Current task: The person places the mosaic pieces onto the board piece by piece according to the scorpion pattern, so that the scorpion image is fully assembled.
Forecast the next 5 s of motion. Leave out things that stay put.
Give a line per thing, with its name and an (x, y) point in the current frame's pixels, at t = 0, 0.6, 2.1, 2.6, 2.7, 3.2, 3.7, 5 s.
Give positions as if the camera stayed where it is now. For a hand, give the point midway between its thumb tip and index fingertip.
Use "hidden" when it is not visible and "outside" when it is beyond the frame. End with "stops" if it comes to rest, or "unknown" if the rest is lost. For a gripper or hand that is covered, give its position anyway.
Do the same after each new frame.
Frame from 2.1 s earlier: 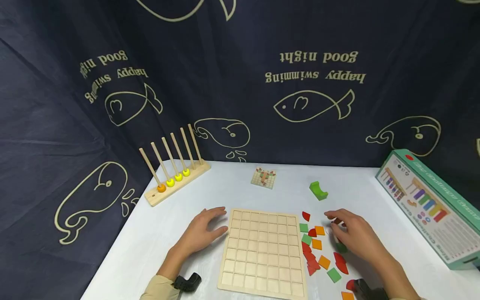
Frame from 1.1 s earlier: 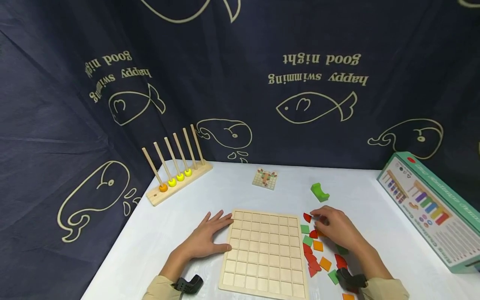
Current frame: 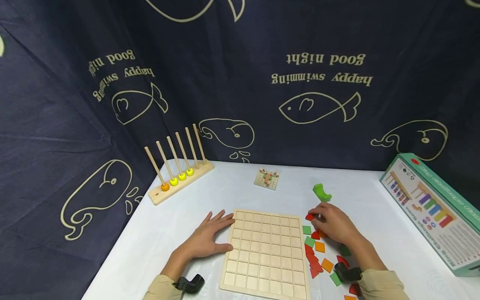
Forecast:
red quarter-circle tile: (309, 217) (299, 217) (285, 222) stops
right hand: (312, 219) (302, 219) (286, 223) (287, 222) (288, 221) (302, 222) (314, 234) (317, 239)

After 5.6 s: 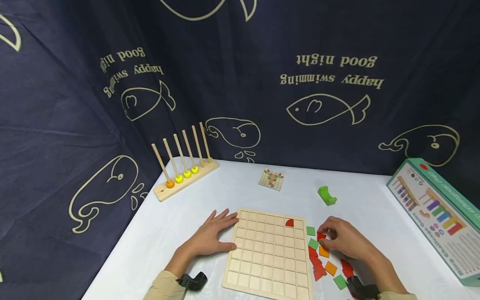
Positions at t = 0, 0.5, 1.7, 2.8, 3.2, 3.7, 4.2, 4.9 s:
red quarter-circle tile: (321, 237) (319, 234) (299, 232) stops
right hand: (319, 240) (317, 237) (298, 235) (312, 229) (312, 232) (312, 232) (312, 229) (308, 229)

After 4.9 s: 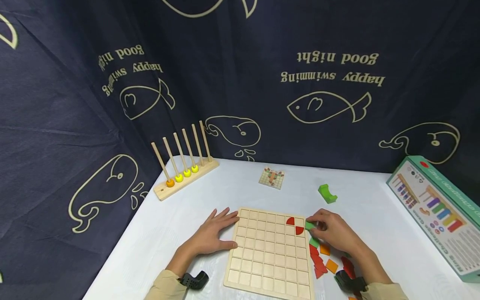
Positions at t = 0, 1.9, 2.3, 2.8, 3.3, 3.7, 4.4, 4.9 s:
green square tile: (310, 226) (292, 229) stops
right hand: (309, 227) (292, 231) (290, 232) (292, 231) (308, 228) (322, 228) (337, 232) (339, 231)

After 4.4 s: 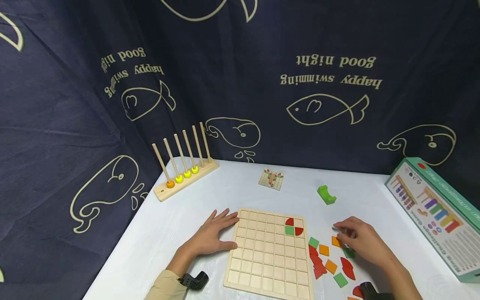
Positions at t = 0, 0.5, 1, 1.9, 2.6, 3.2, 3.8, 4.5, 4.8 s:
red quarter-circle tile: (313, 251) (313, 251) (313, 251) (313, 251) (312, 248) (314, 245) (313, 243) (298, 231) (292, 229)
right hand: (336, 233) (338, 232) (330, 234) (312, 243) (310, 249) (312, 248) (310, 246) (295, 234) (290, 231)

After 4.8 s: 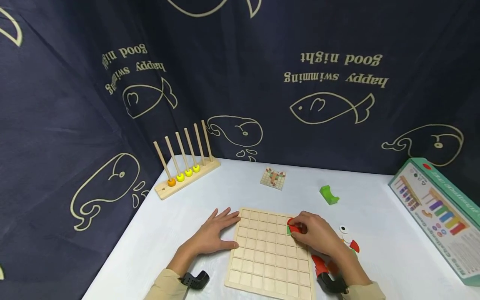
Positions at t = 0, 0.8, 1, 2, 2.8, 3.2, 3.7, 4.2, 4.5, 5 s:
red quarter-circle tile: (294, 229) (284, 224) (283, 225) (281, 228) stops
right hand: (292, 231) (283, 229) (282, 229) (280, 232) (280, 232) (281, 232) (297, 229) (314, 233) (317, 237) (320, 238)

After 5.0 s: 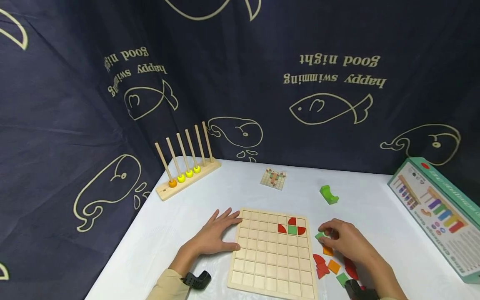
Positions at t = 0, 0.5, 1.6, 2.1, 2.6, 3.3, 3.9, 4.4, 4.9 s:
white tile with black eye dot: hidden (343, 226) (333, 226) (320, 222) (307, 220) (295, 218) (286, 219) (282, 217) (282, 220)
right hand: (320, 238) (345, 230) (333, 230) (319, 225) (306, 223) (295, 221) (285, 221) (281, 220) (280, 221)

